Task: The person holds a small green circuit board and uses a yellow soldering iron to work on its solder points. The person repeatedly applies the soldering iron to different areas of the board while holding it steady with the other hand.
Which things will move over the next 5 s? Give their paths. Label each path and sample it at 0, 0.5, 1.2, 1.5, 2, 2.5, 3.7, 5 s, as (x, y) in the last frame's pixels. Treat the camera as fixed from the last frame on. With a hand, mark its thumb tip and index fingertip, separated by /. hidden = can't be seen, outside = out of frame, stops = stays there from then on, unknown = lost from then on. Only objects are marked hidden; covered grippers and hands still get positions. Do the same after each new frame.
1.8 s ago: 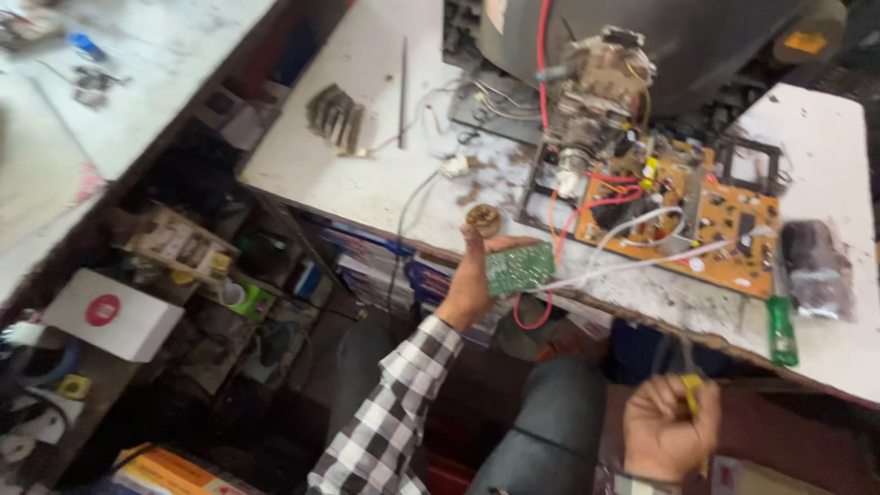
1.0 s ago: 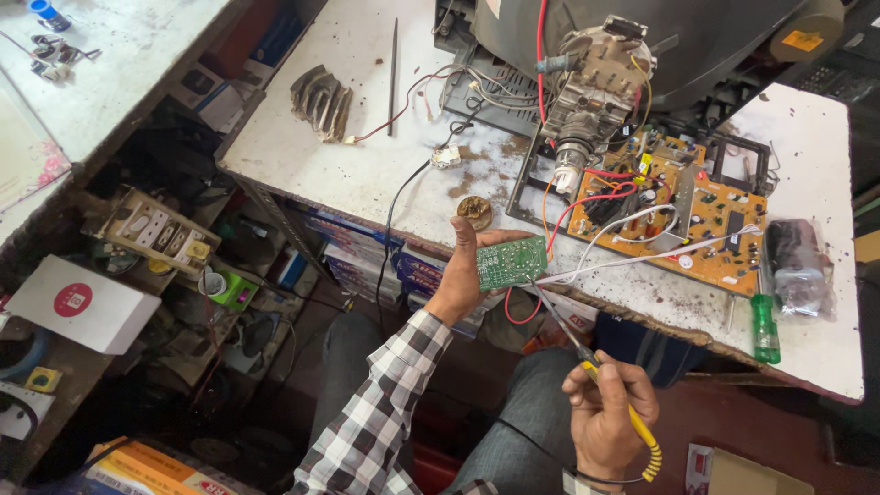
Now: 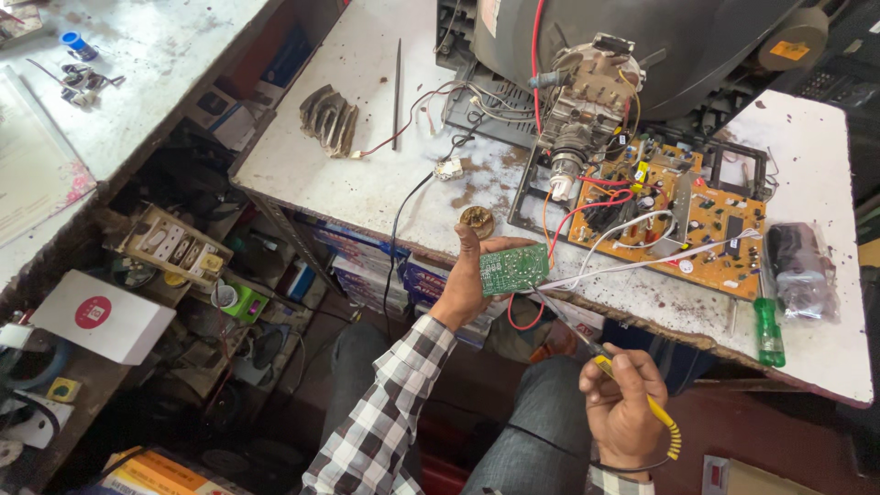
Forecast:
small green circuit board: (514, 269) (520, 269) (533, 272) (534, 271) (535, 273) (539, 273) (522, 262) (521, 268)
yellow soldering iron: (604, 363) (608, 367) (623, 370) (622, 368) (614, 371) (605, 372) (675, 402) (589, 365)
left hand: (458, 228)/(535, 247) (463, 229)/(540, 254) (480, 232)/(557, 252) (484, 235)/(552, 247) (488, 246)/(551, 250) (498, 256)/(550, 249) (473, 244)/(525, 233) (474, 249)/(536, 241)
right hand: (624, 361)/(610, 352) (629, 365)/(614, 357) (645, 366)/(629, 360) (643, 366)/(629, 359) (633, 370)/(622, 362) (611, 379)/(612, 367) (696, 409)/(683, 401) (597, 371)/(595, 357)

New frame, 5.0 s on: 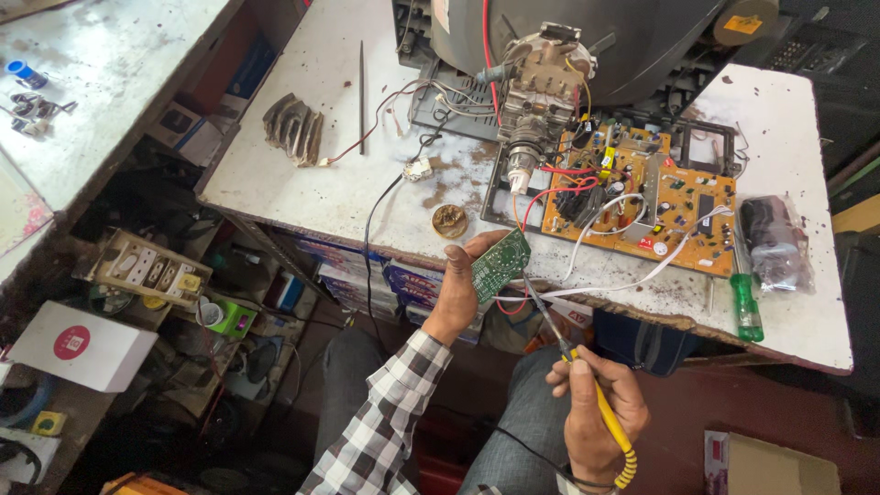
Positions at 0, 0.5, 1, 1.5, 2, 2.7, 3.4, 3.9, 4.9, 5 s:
yellow soldering iron: (575, 359) (601, 372) (690, 397) (569, 360) (565, 357) (570, 355) (626, 379) (569, 358) stops
right hand: (582, 364)/(580, 350) (620, 375)/(608, 366) (714, 402)/(688, 397) (572, 370)/(576, 355) (565, 368)/(571, 352) (582, 362)/(579, 349) (649, 391)/(642, 383) (570, 369)/(575, 354) stops

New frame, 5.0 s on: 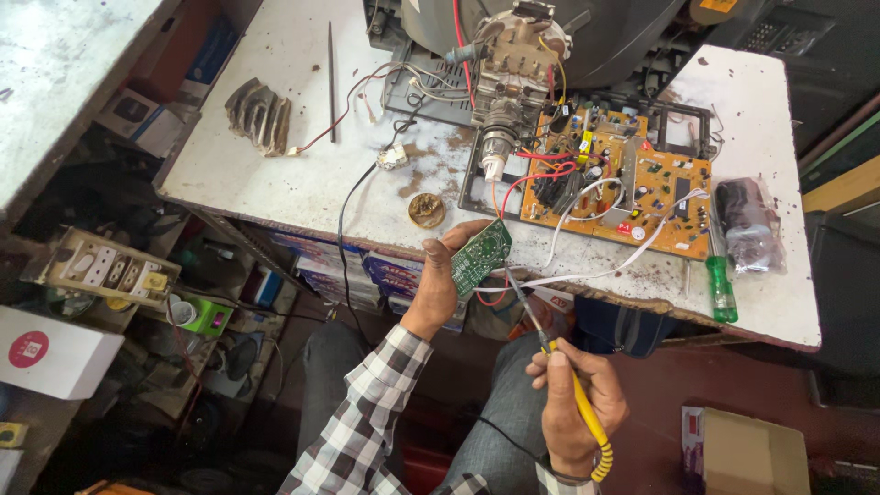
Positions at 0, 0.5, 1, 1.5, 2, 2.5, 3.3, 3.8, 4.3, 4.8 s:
small green circuit board: (480, 257) (484, 257) (478, 255) (483, 258) (524, 292) (544, 302) (528, 280) (510, 267) (514, 272) (517, 271)
yellow soldering iron: (554, 348) (534, 352) (662, 377) (613, 355) (572, 283) (591, 286) (633, 308) (586, 359) (582, 363) (602, 371)
left hand: (426, 246)/(493, 226) (435, 251)/(495, 228) (421, 243)/(493, 225) (423, 239)/(497, 225) (476, 267)/(540, 255) (531, 295)/(551, 269) (519, 275)/(537, 248) (506, 263)/(514, 236) (509, 267)/(517, 238) (511, 270)/(517, 235)
right hand: (559, 358)/(559, 344) (533, 357)/(541, 346) (682, 379)/(666, 378) (632, 372)/(620, 350) (481, 331)/(564, 267) (504, 342)/(587, 280) (609, 350)/(627, 304) (607, 369)/(598, 348) (604, 371)/(592, 349) (610, 383)/(613, 358)

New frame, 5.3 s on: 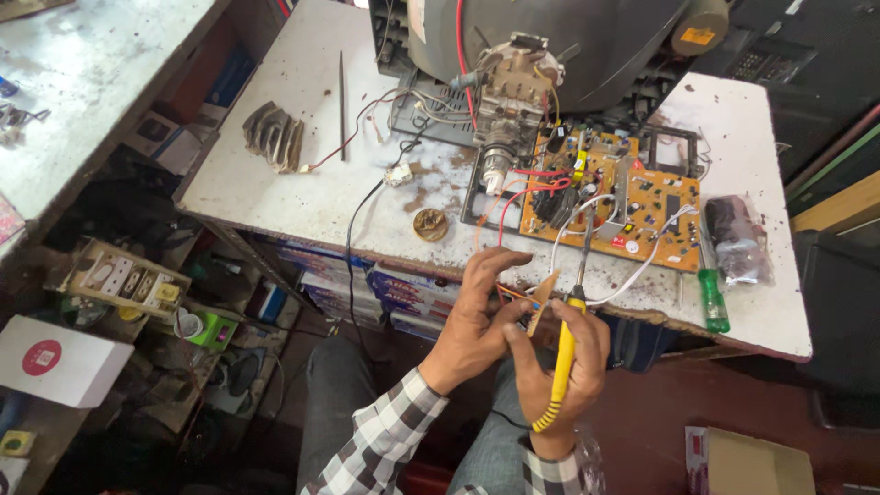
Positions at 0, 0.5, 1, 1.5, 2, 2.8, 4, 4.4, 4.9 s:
small green circuit board: (542, 301) (557, 312) (552, 314) (559, 314) (568, 330) (516, 312) (473, 263) (483, 261) (482, 260)
yellow soldering iron: (575, 308) (603, 341) (597, 348) (608, 349) (620, 362) (556, 335) (569, 308) (543, 340) (543, 336)
white plastic tube socket: hidden (432, 247) (484, 298) (480, 312) (507, 316) (445, 300) stops
left hand: (523, 305)/(522, 257) (455, 266)/(436, 215) (485, 318)/(500, 253) (496, 332)/(476, 269) (489, 331)/(472, 296) (508, 375)/(506, 300) (476, 291)/(463, 249) (477, 288)/(472, 243) (478, 288)/(473, 245)
right hand: (515, 328)/(556, 307) (566, 344)/(585, 334) (559, 349)/(583, 342) (568, 348)/(591, 341) (582, 362)/(603, 357) (509, 347)/(539, 334) (588, 310)/(581, 296) (549, 352)/(552, 335) (552, 348)/(548, 331)

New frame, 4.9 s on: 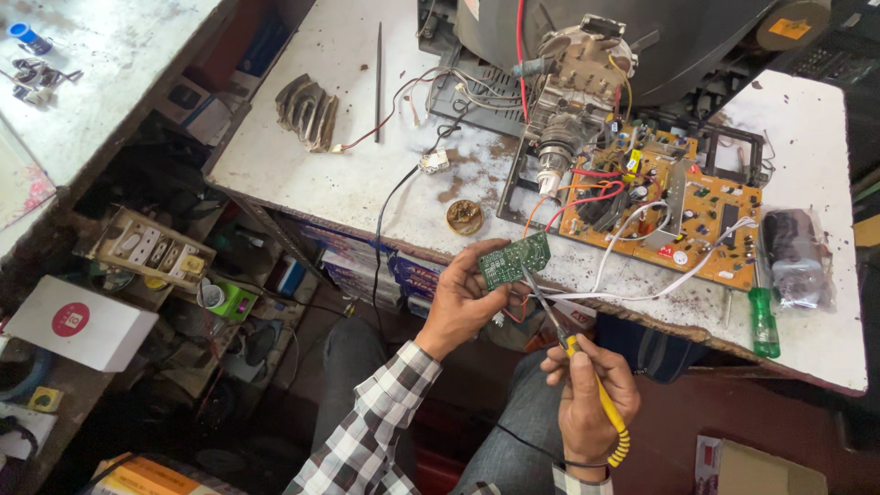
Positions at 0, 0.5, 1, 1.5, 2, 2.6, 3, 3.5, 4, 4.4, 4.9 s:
yellow soldering iron: (573, 345) (582, 348) (686, 400) (640, 386) (553, 346) (567, 344) (569, 344) (653, 378) (584, 359) (565, 341) (564, 341)
right hand: (582, 359)/(579, 341) (594, 363)/(589, 345) (710, 412)/(685, 399) (657, 400)/(651, 385) (552, 360)/(564, 340) (574, 355)/(572, 337) (585, 354)/(577, 340) (676, 386)/(656, 376) (599, 364)/(592, 352) (573, 353)/(572, 338) (570, 352)/(570, 339)

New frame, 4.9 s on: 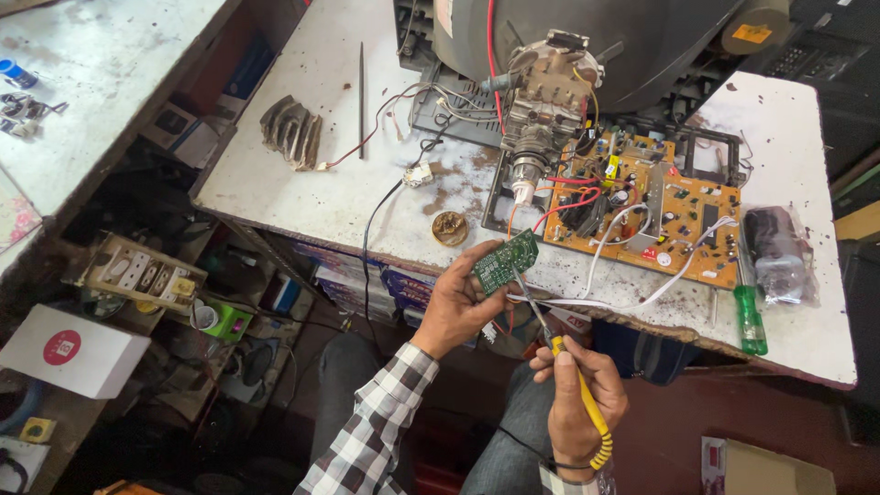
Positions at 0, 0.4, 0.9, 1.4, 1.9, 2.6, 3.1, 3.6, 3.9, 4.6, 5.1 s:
yellow soldering iron: (558, 345) (567, 349) (687, 401) (573, 352) (552, 341) (549, 341) (566, 339) (679, 391) (677, 397) (539, 343) (546, 339)
right hand: (565, 356)/(565, 342) (578, 362)/(574, 350) (716, 417)/(690, 406) (581, 366)/(581, 351) (559, 352)/(560, 337) (553, 353)/(556, 340) (585, 339)/(572, 333) (705, 402)/(681, 398) (704, 409)/(682, 399) (540, 357)/(547, 336) (551, 353)/(554, 333)

